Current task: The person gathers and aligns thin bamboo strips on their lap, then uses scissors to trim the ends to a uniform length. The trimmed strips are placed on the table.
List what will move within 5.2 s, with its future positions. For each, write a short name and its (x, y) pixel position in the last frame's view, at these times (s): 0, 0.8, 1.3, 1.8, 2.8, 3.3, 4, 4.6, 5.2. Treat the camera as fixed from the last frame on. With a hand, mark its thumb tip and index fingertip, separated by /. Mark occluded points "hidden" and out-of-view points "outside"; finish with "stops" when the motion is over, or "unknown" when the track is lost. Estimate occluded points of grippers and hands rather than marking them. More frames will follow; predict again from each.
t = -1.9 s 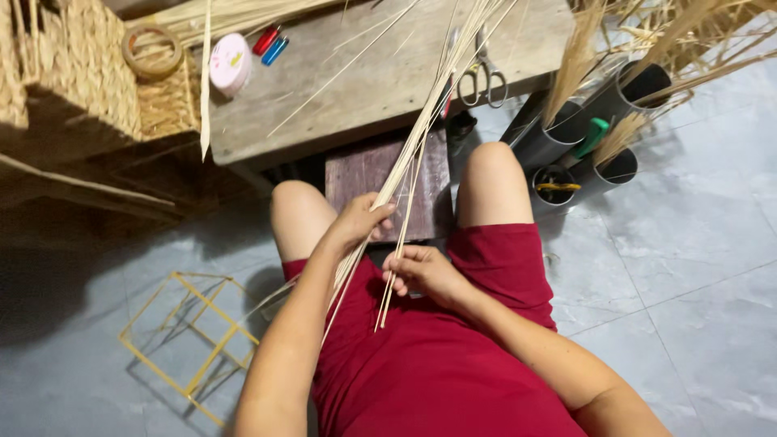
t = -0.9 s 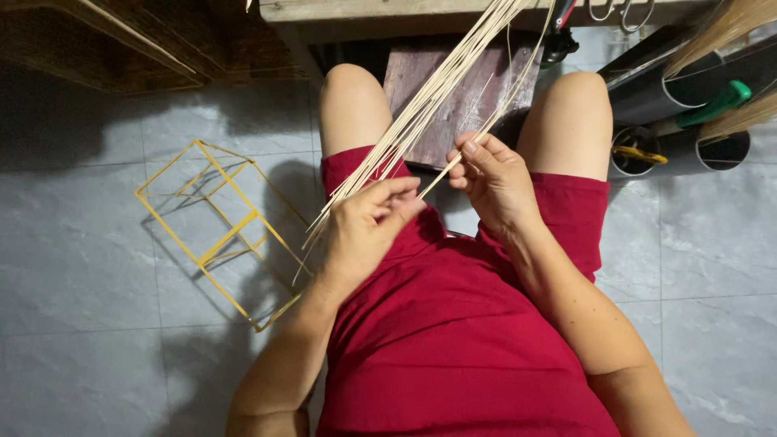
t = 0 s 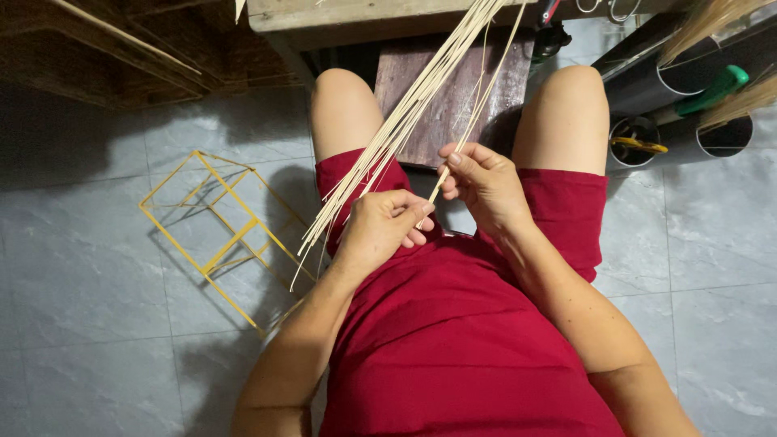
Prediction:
large loose bundle of thin bamboo strips: (419, 97) (426, 80) (428, 98) (444, 122) (453, 121) (437, 102) (439, 100) (434, 104) (428, 107)
small aligned bunch of bamboo strips: (477, 112) (473, 113) (470, 111) (472, 112) (481, 114) (496, 139) (492, 134) (490, 135) (479, 136)
left hand: (426, 205)/(430, 210) (396, 133)/(388, 117) (412, 148)/(403, 148) (433, 173)/(431, 172) (439, 176)/(434, 180) (406, 152)/(403, 138) (427, 106)/(419, 105) (408, 154)/(406, 157) (392, 170)/(390, 173)
right hand: (456, 155)/(447, 153) (452, 168)/(445, 172) (451, 160)/(443, 162) (454, 145)/(443, 145) (459, 147)/(452, 149) (477, 191)/(470, 187) (473, 190)/(465, 191) (474, 184)/(466, 183) (465, 180)/(457, 180)

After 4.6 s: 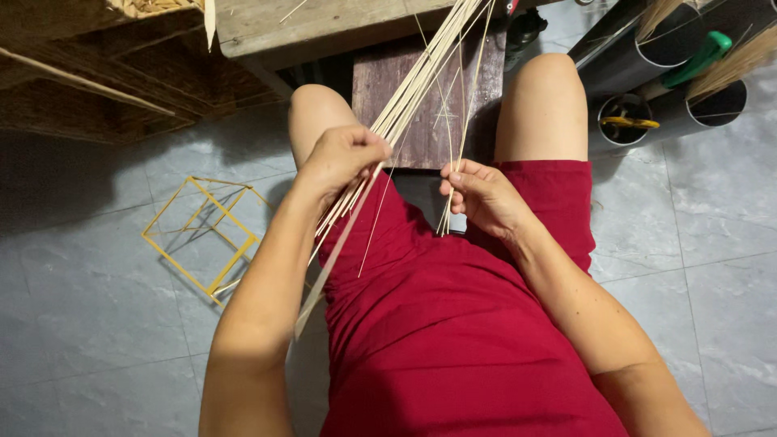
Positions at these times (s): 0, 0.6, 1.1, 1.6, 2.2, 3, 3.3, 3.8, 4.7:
large loose bundle of thin bamboo strips: (407, 100) (402, 103) (387, 117) (387, 117) (387, 117) (387, 117) (387, 117) (387, 117) (396, 106)
small aligned bunch of bamboo strips: (465, 124) (454, 126) (447, 121) (444, 120) (443, 126) (430, 140) (430, 131) (437, 133) (474, 137)
left hand: (385, 152)/(383, 155) (371, 169)/(369, 173) (410, 190)/(407, 195) (420, 193)/(416, 195) (376, 248)/(361, 242) (402, 210)/(404, 213) (405, 219)/(414, 223) (397, 225)/(401, 222) (301, 197)/(286, 177)
right hand: (455, 175)/(447, 175) (445, 171)/(438, 173) (436, 161)/(425, 161) (431, 165)/(423, 166) (428, 170)/(423, 174) (413, 190)/(411, 193) (408, 193)/(402, 195) (418, 192)/(412, 199) (460, 208)/(452, 212)

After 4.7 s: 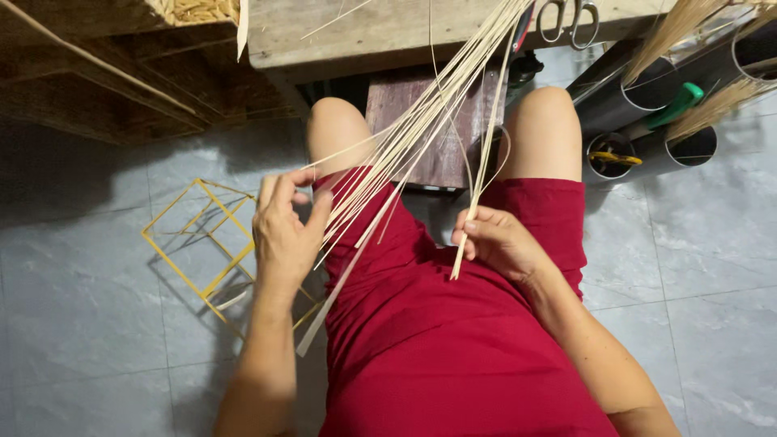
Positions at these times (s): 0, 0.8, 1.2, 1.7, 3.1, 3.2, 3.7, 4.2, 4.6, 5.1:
large loose bundle of thin bamboo strips: (413, 126) (403, 81) (376, 102) (368, 115) (351, 110) stops
small aligned bunch of bamboo strips: (484, 158) (486, 185) (500, 152) (477, 174) (454, 154) (454, 152) (438, 153) stops
left hand: (324, 200)/(311, 180) (393, 94)/(394, 70) (337, 160)/(335, 159) (318, 170)/(323, 169) (395, 209)/(396, 215) (399, 212)/(399, 221) (405, 221)/(403, 226) (397, 263)/(402, 225) (405, 258)/(401, 228) (393, 240)/(400, 234)
right hand: (469, 222)/(461, 225) (473, 252)/(465, 259) (462, 207)/(452, 208) (459, 232)/(451, 234) (429, 200)/(422, 199) (425, 197)/(418, 197) (422, 199)/(410, 194) (425, 197)/(415, 198) stops

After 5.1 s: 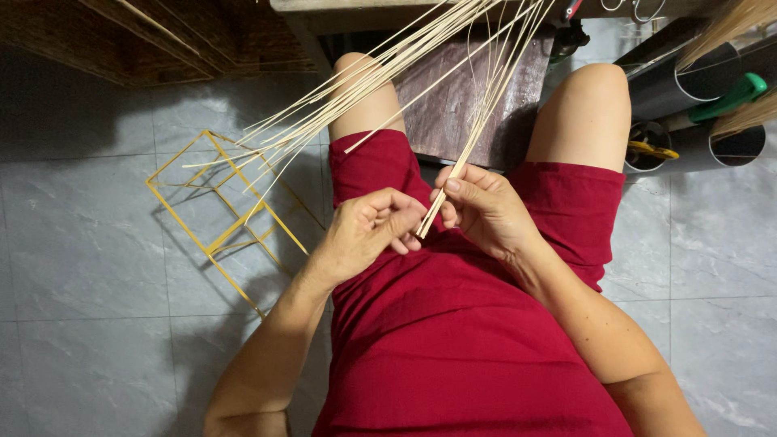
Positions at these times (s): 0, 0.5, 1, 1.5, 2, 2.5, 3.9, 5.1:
left hand: (416, 220)/(422, 215) (419, 212)/(421, 212) (422, 220)/(422, 215) (415, 227)/(412, 228) (413, 210)/(432, 219) (355, 160)/(351, 149) (394, 204)/(399, 204) (392, 193)/(399, 186)
right hand: (453, 181)/(444, 182) (450, 184)/(440, 186) (450, 185)/(441, 185) (449, 183)/(440, 182) (446, 181)/(439, 179) (440, 176)/(433, 175) (432, 172)/(418, 161) (429, 181)/(419, 183)

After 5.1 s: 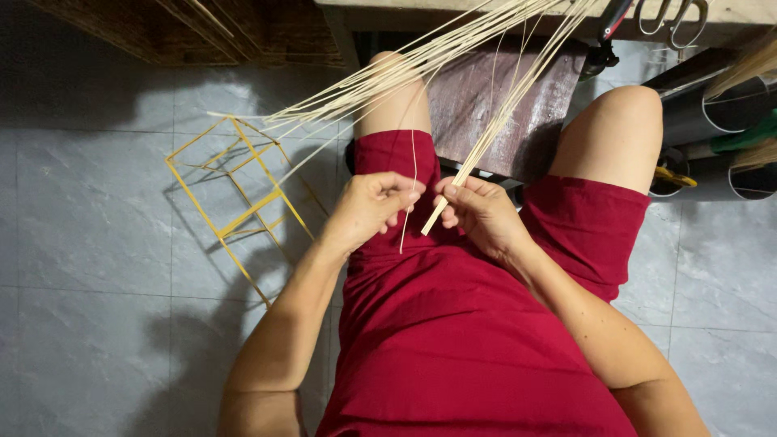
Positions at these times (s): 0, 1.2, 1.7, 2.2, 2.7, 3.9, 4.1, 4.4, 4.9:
large loose bundle of thin bamboo strips: (407, 67) (404, 66) (398, 65) (390, 70) stops
small aligned bunch of bamboo strips: (489, 136) (485, 145) (486, 145) (477, 151) stops
left hand: (415, 195)/(421, 189) (294, 148)/(293, 142) (302, 158)/(290, 142) (405, 202)/(415, 194) (436, 209)/(441, 183) (411, 228)/(413, 229) (430, 211)/(428, 206) (431, 214)/(422, 213) (432, 210)/(425, 212)
right hand: (452, 187)/(441, 188) (453, 195)/(442, 198) (454, 195)/(446, 199) (445, 198)/(436, 200) stops

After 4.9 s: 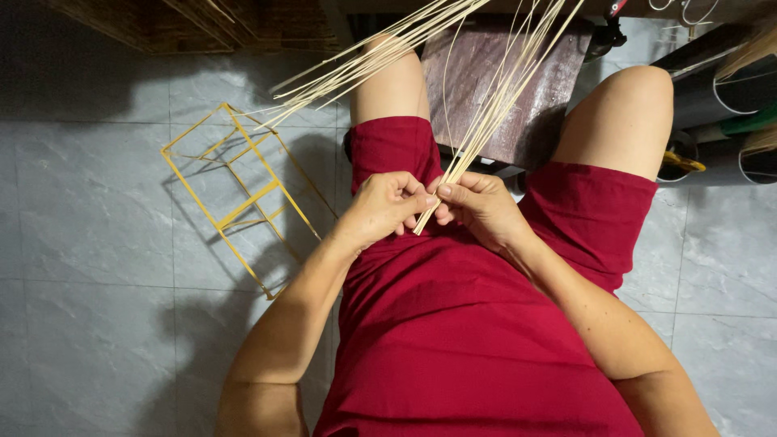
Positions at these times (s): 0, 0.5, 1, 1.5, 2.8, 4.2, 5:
large loose bundle of thin bamboo strips: (386, 52) (386, 52) (403, 36) (449, 70) (440, 70) stops
small aligned bunch of bamboo strips: (477, 136) (478, 133) (525, 120) (512, 129) (494, 138) stops
left hand: (432, 198)/(425, 201) (432, 206)/(424, 211) (349, 92)/(327, 49) (380, 130)/(380, 108) (442, 185)/(442, 178) (432, 199)/(427, 200) (474, 160)/(462, 161)
right hand: (447, 188)/(436, 189) (447, 187)/(435, 186) (472, 176)/(463, 176) (472, 179)/(465, 184) (462, 188)/(451, 191) stops

